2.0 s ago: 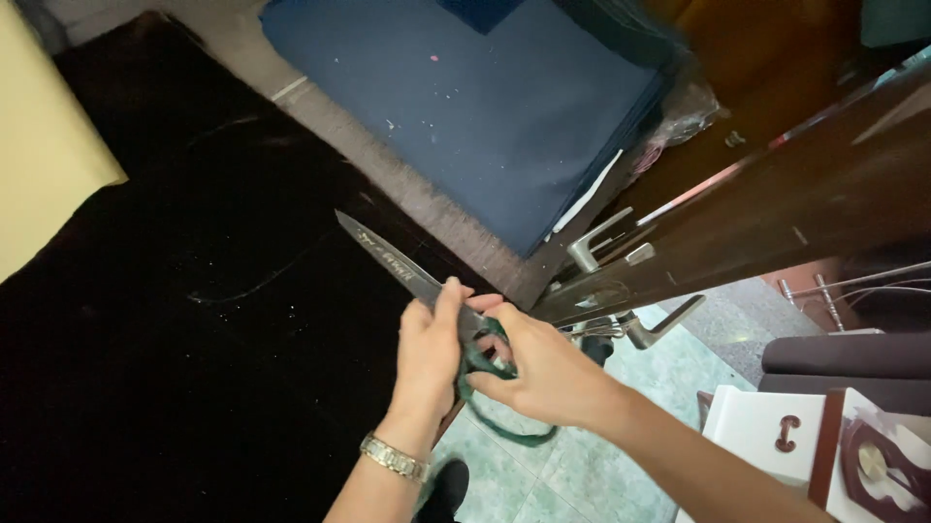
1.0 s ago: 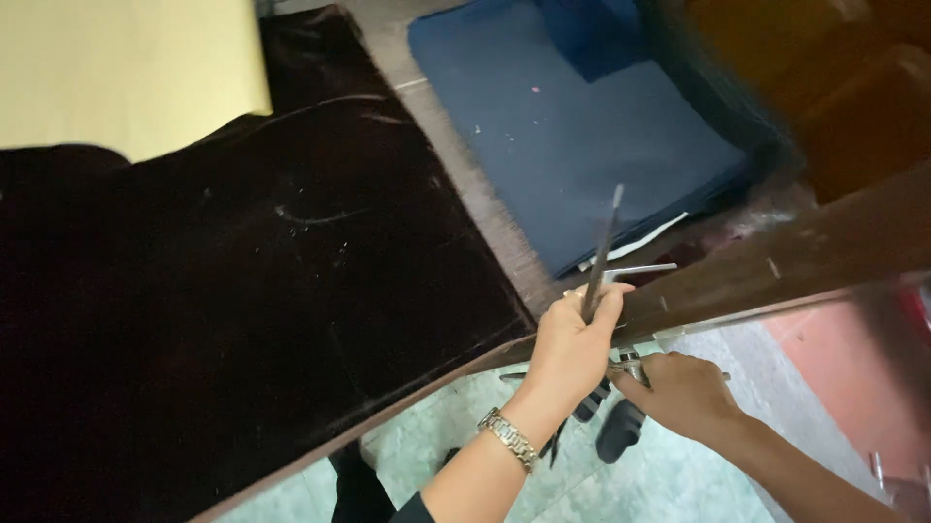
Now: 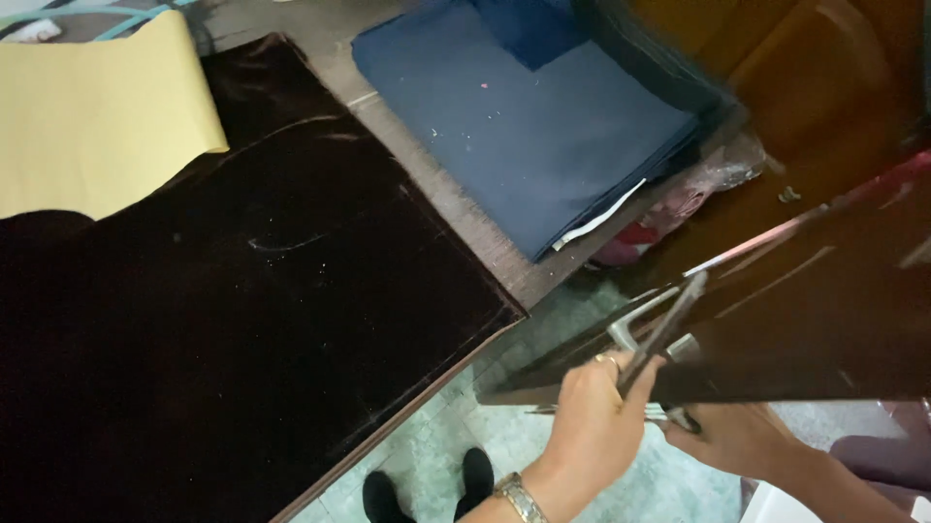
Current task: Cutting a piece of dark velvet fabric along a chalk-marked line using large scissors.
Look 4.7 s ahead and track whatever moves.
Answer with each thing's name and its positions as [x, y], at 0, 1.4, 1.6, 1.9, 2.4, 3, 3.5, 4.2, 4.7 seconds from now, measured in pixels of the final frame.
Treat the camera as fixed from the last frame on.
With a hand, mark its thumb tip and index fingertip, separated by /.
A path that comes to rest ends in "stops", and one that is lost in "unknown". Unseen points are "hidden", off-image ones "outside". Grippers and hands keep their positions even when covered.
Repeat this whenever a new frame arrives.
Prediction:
large green-handled scissors: [637, 366] [785, 517] [666, 406] [442, 277] [414, 223] [609, 192] [549, 144] [493, 111] [484, 119]
brown wooden door: [800, 320] [788, 365] [788, 365] [788, 365] [788, 365] [788, 365] [788, 365] hidden hidden
left hand: [655, 363]/[649, 397] [781, 499]/[772, 511] [699, 392]/[727, 430] [444, 223]/[471, 214] [384, 203]/[370, 200] [463, 274]/[462, 274] [416, 228]/[396, 207] [419, 217]/[401, 191] [430, 207]/[402, 186]

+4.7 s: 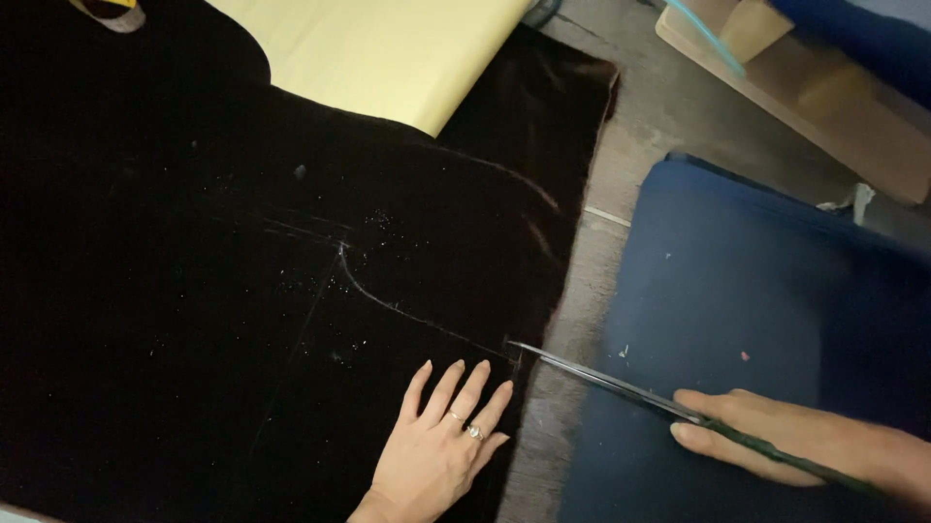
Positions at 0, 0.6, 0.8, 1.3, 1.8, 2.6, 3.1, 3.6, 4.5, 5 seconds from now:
large green-handled scissors: [687, 414] [681, 414] [681, 418] [727, 433] [745, 456] [763, 462] [796, 466] [751, 494] outside outside
narrow dark velvet strip: hidden hidden hidden [519, 404] [541, 416] [557, 391] [685, 148] [668, 134] stops
left hand: [507, 436]/[510, 383] [505, 433]/[509, 381] [504, 433]/[509, 382] [522, 454]/[514, 406] [550, 488]/[560, 452] [522, 446]/[530, 426] [707, 172]/[689, 172] [533, 328]/[546, 281] [519, 500]/[526, 427] outside
right hand: [680, 430]/[676, 394] [665, 435]/[691, 452] [664, 440]/[692, 458] [734, 460]/[693, 434] outside/[743, 470] outside/[767, 460] [808, 502]/[783, 464] outside outside outside

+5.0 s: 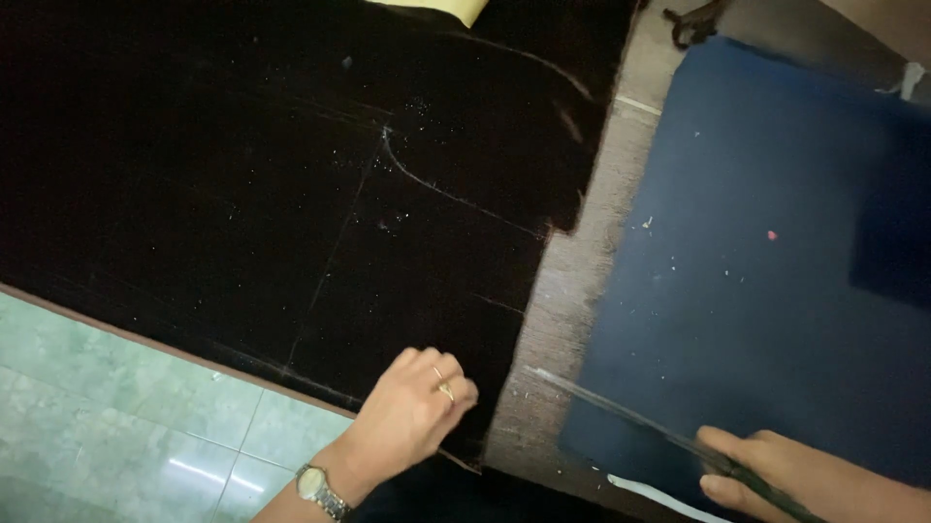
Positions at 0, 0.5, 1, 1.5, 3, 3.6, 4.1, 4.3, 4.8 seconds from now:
large green-handled scissors: [701, 452] outside outside outside outside outside outside stops
left hand: [478, 397]/[474, 394] [478, 421]/[481, 426] [472, 425]/[478, 430] [480, 425]/[475, 434] [475, 439]/[465, 437] [478, 449]/[485, 435] [481, 442]/[482, 432] [482, 435]/[491, 435] [485, 414]/[489, 408]
right hand: [692, 476]/[695, 495] outside outside outside outside outside outside stops

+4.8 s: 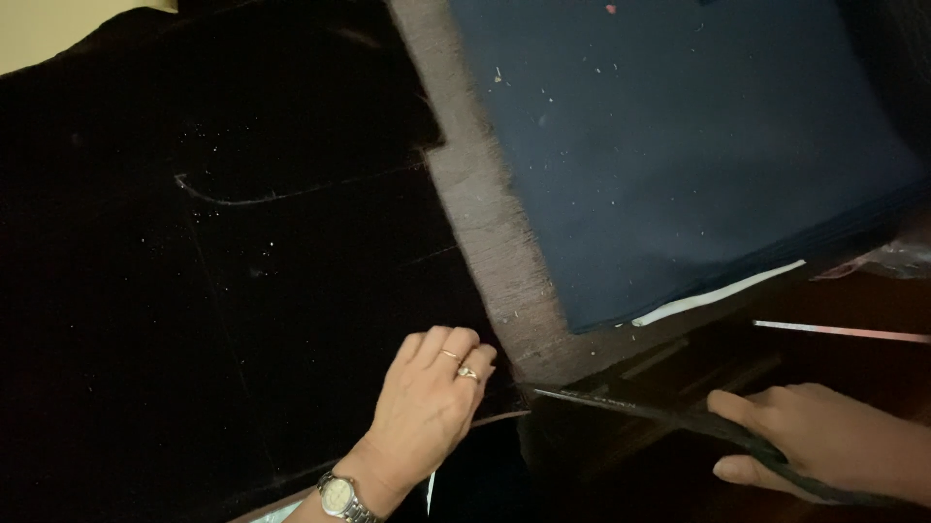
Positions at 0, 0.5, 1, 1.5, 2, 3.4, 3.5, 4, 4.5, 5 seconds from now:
large green-handled scissors: [704, 423] [702, 424] [706, 427] [706, 421] [612, 324] [568, 345] [569, 345] [573, 348] stops
left hand: [489, 365]/[489, 356] [497, 369]/[498, 347] [498, 400]/[515, 382] [494, 385]/[499, 364] [463, 272]/[466, 249] [486, 396]/[521, 385] [481, 394]/[523, 387] [521, 387]/[517, 381] [512, 382]/[519, 372] [521, 381]/[512, 385]
right hand: [718, 470]/[731, 444] [717, 471]/[734, 446] [722, 475]/[735, 453] [714, 465]/[723, 441] [612, 350]/[625, 373] [534, 377]/[580, 356] [534, 377]/[579, 355] [529, 385]/[564, 378] [539, 392]/[573, 389] [536, 389]/[571, 387]

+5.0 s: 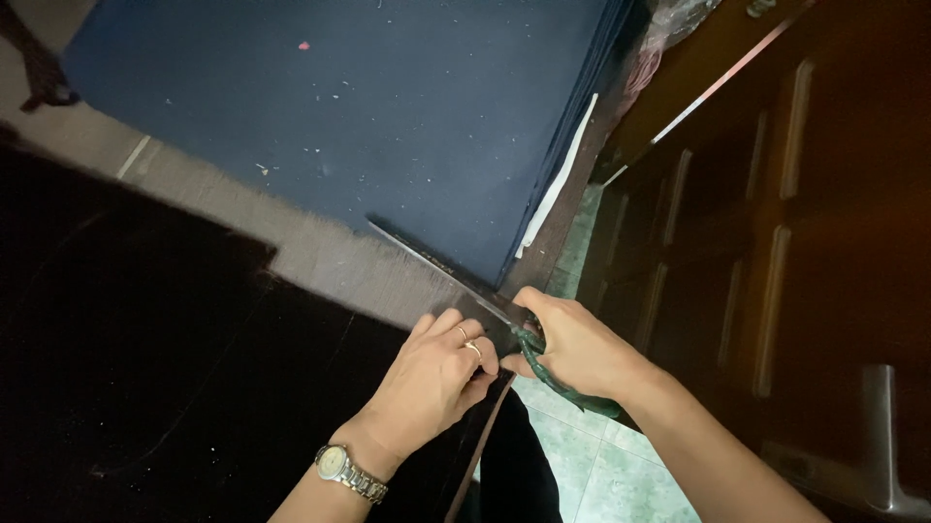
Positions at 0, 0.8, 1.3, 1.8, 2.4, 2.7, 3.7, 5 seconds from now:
large green-handled scissors: [500, 308] [498, 314] [497, 314] [496, 315] [625, 422] [646, 450] [647, 467] [651, 465]
left hand: [487, 369]/[480, 379] [482, 374]/[490, 377] [484, 366]/[484, 372] [490, 408]/[494, 379] [488, 424]/[497, 384] stops
right hand: [500, 366]/[523, 339] [536, 360]/[518, 335] [530, 359]/[519, 335] [495, 359]/[513, 331] [618, 442]/[643, 467] [656, 472]/[672, 503] outside/[639, 468] [635, 485]/[675, 512]

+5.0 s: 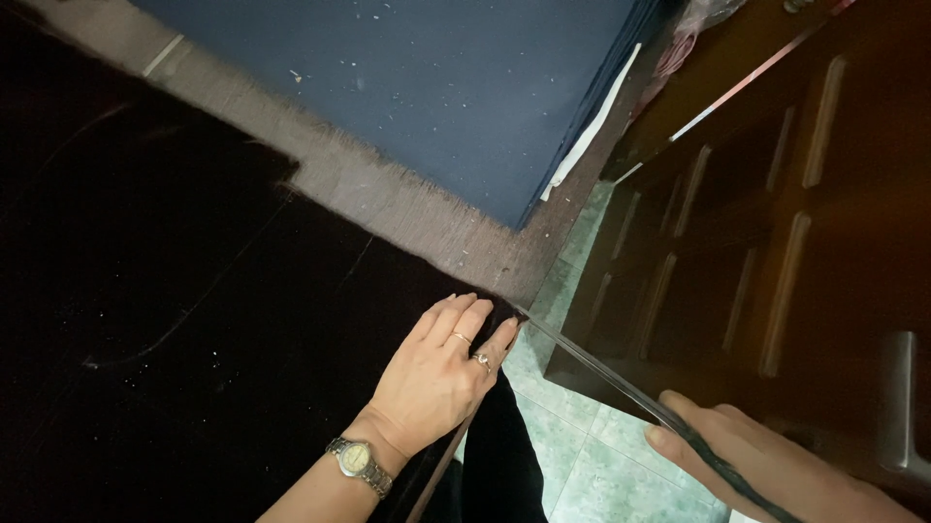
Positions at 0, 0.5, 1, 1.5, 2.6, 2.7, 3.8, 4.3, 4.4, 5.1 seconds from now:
left hand: [503, 353]/[515, 323] [507, 352]/[503, 310] [508, 352]/[502, 312] [508, 354]/[500, 303] [506, 356]/[503, 301] [505, 355]/[508, 305] [507, 354]/[498, 309] stops
right hand: [645, 431]/[682, 462] [634, 427]/[681, 461] [638, 426]/[684, 458] [641, 428]/[681, 462] [656, 424]/[695, 450] [656, 421]/[696, 449] [643, 420]/[687, 438] [642, 419]/[679, 447] [639, 420]/[680, 445] [647, 418]/[692, 442]

